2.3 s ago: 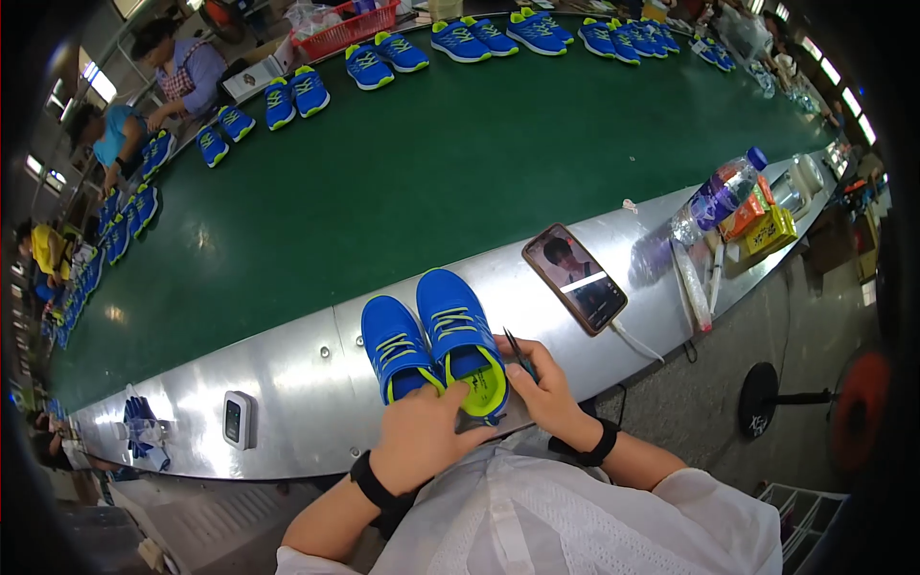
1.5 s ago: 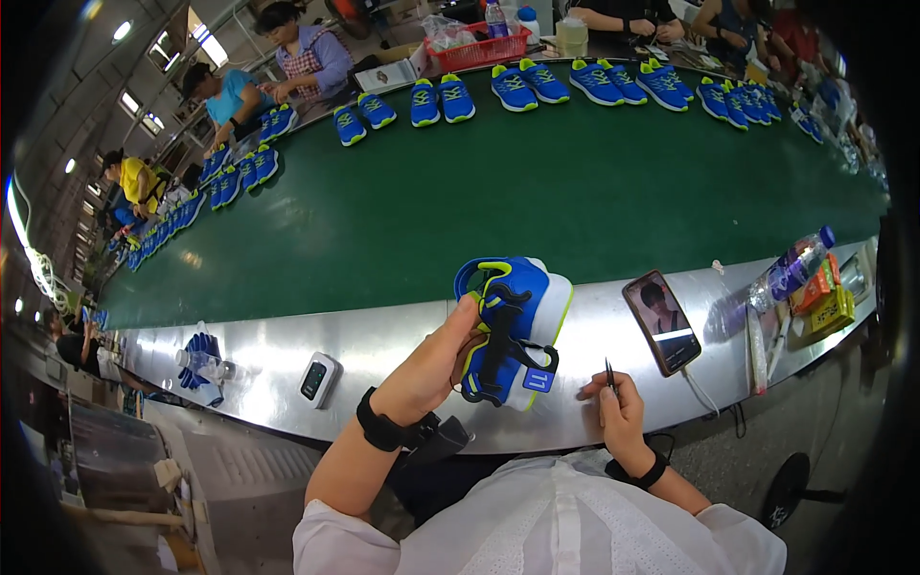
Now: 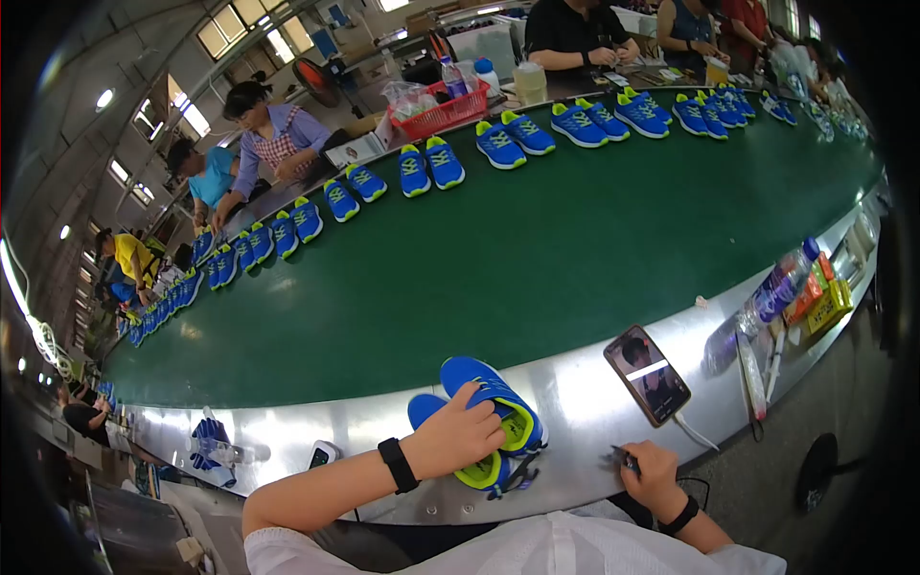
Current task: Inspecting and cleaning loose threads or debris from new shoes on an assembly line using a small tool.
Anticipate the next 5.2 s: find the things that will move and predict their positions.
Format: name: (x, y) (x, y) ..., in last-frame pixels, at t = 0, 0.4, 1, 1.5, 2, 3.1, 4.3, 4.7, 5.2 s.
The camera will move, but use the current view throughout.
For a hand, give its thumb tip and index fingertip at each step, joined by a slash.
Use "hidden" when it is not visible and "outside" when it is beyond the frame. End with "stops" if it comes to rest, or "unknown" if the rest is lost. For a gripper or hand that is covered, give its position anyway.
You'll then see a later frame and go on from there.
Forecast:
pair of blue and lime sneakers: (479, 424) (478, 289) (514, 208) stops
pair of blue and lime sneakers: (431, 167) (431, 167) (433, 160) (423, 183) (440, 287) (457, 491) (413, 526) (454, 504) (482, 494)
small black thread snips: (625, 459) (627, 456) (649, 495) (631, 475) (621, 458) (619, 461) (541, 452) (548, 450) (553, 461)
left hand: (484, 436)/(487, 432) (475, 261)/(459, 262) (451, 187)/(438, 158) (426, 204)/(411, 178) (410, 358)/(401, 313) (460, 484)/(463, 481) (486, 502)/(483, 464) (474, 552)/(512, 502) (483, 541)/(518, 489)
right hand: (626, 463)/(626, 451) (626, 461)/(628, 449) (630, 494)/(640, 490) (630, 473)/(633, 452) (621, 461)/(623, 448) (605, 467)/(608, 456) (522, 468)/(516, 463) (532, 464)/(523, 466) (538, 471)/(537, 463)

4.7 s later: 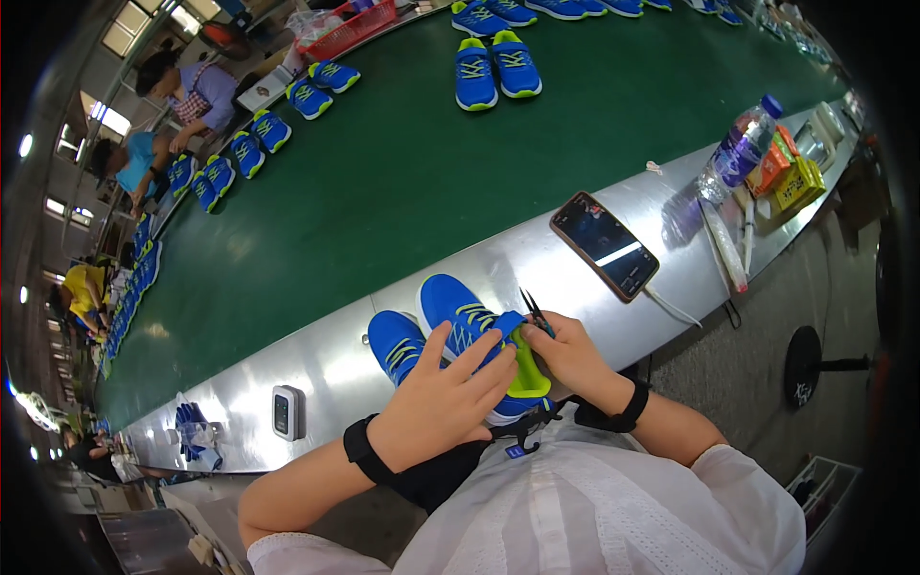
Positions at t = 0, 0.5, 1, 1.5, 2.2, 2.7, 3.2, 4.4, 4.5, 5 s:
pair of blue and lime sneakers: (457, 349) (464, 345) (464, 349) (482, 351) (489, 359) (486, 362) stops
small black thread snips: (538, 315) (545, 326) (548, 332) (542, 328) (549, 328) (557, 341) (568, 342) (546, 327) stops
left hand: (484, 437)/(513, 370) (490, 423)/(516, 356) (498, 413)/(517, 357) (497, 384)/(511, 303) (512, 367)/(497, 304) (511, 372)/(496, 310) (512, 361)/(497, 313) stops
right hand: (524, 331)/(515, 336) (532, 338)/(529, 332) (564, 345)/(569, 322) (558, 344)/(562, 324) (562, 345)/(570, 323) (570, 357)/(576, 334) (583, 361)/(586, 335) (580, 350)/(581, 335) stops

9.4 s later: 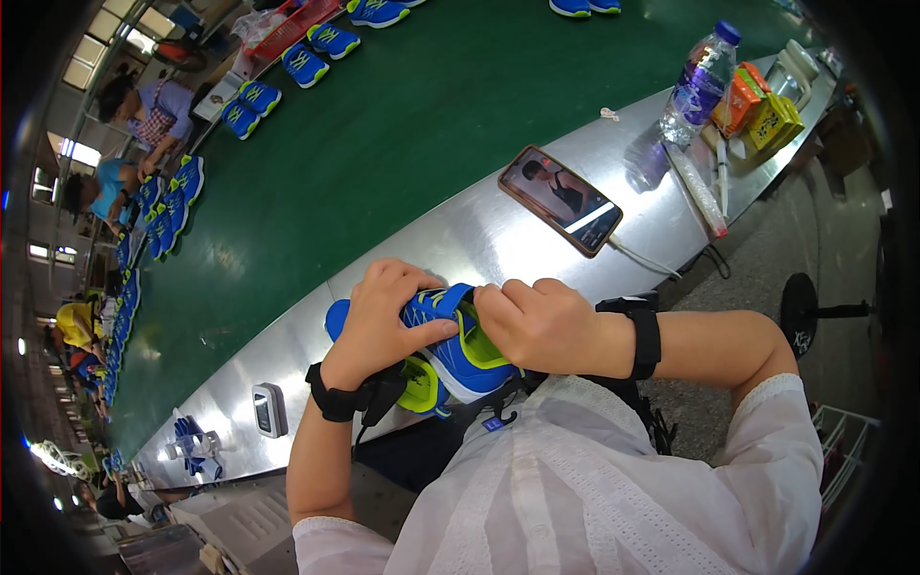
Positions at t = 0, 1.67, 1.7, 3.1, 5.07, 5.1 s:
pair of blue and lime sneakers: (430, 344) (433, 343) (431, 344) (414, 343) (419, 318) (421, 318)
small black thread snips: (473, 302) (501, 310) (497, 309) (468, 298) (394, 370) (392, 364)
left hand: (447, 333)/(436, 287) (449, 330)/(436, 289) (448, 330)/(435, 289) outside (400, 389)/(351, 360) (401, 389)/(352, 360)
right hand: (505, 325)/(505, 312) (531, 326)/(524, 308) (529, 325)/(522, 309) (463, 328)/(464, 305) (419, 383)/(412, 356) (413, 380)/(407, 352)

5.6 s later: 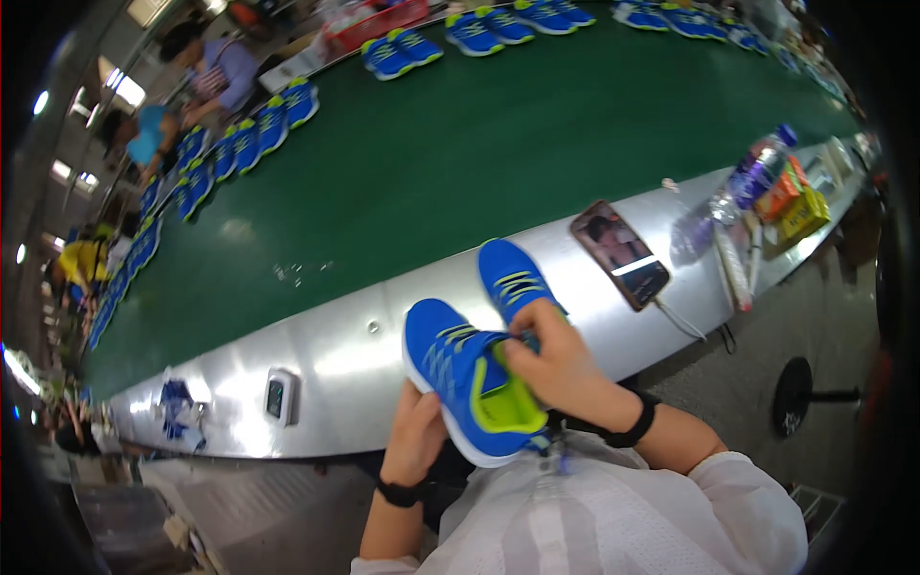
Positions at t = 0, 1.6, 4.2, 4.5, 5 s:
pair of blue and lime sneakers: (484, 356) (500, 334) (494, 344) (496, 342) (488, 347)
small black thread snips: (520, 339) (489, 376) (506, 416) (546, 407) (537, 405)
right hand: (504, 346)/(513, 323) (495, 381)/(504, 366) (523, 417)/(514, 394) (548, 402)/(538, 378) (541, 402)/(533, 380)

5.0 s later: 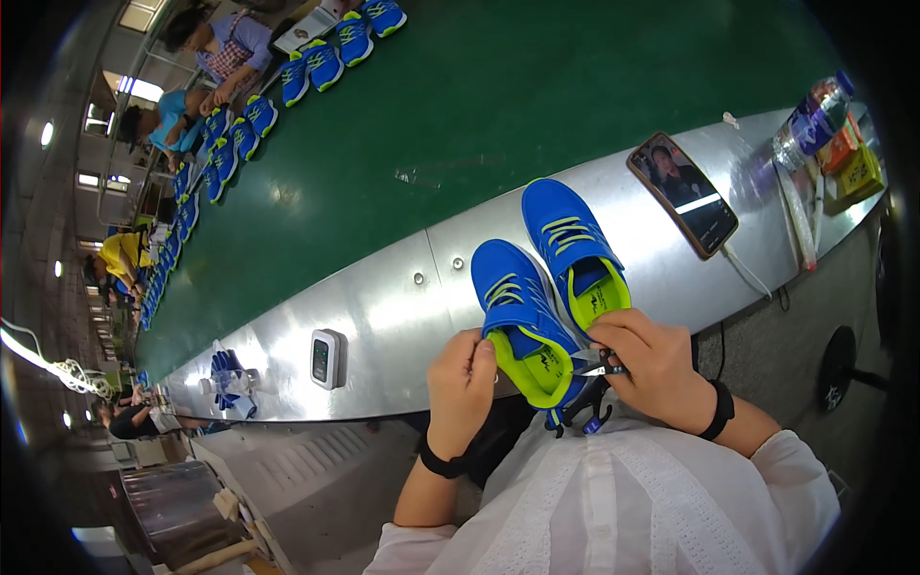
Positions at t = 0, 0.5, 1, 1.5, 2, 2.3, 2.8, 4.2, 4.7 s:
pair of blue and lime sneakers: (548, 295) (549, 297) (541, 298) (547, 284) (541, 283) (543, 283) (541, 276) outside outside
small black thread snips: (599, 362) (599, 360) (591, 366) (634, 350) (640, 347) (647, 342) (631, 290) hidden hidden
left hand: (488, 342)/(494, 341) (480, 334)/(493, 339) (466, 339)/(475, 339) (481, 318)/(479, 320) (504, 348)/(482, 331) (491, 341)/(472, 310) (515, 361)/(484, 314) outside (466, 11)/outside
right hand: (603, 358)/(596, 335) (605, 357)/(598, 334) (600, 363)/(593, 340) (632, 346)/(621, 326) (638, 338)/(631, 321) (637, 344)/(635, 319) (610, 298)/(617, 265) (695, 339)/(701, 319) (699, 369)/(711, 349)

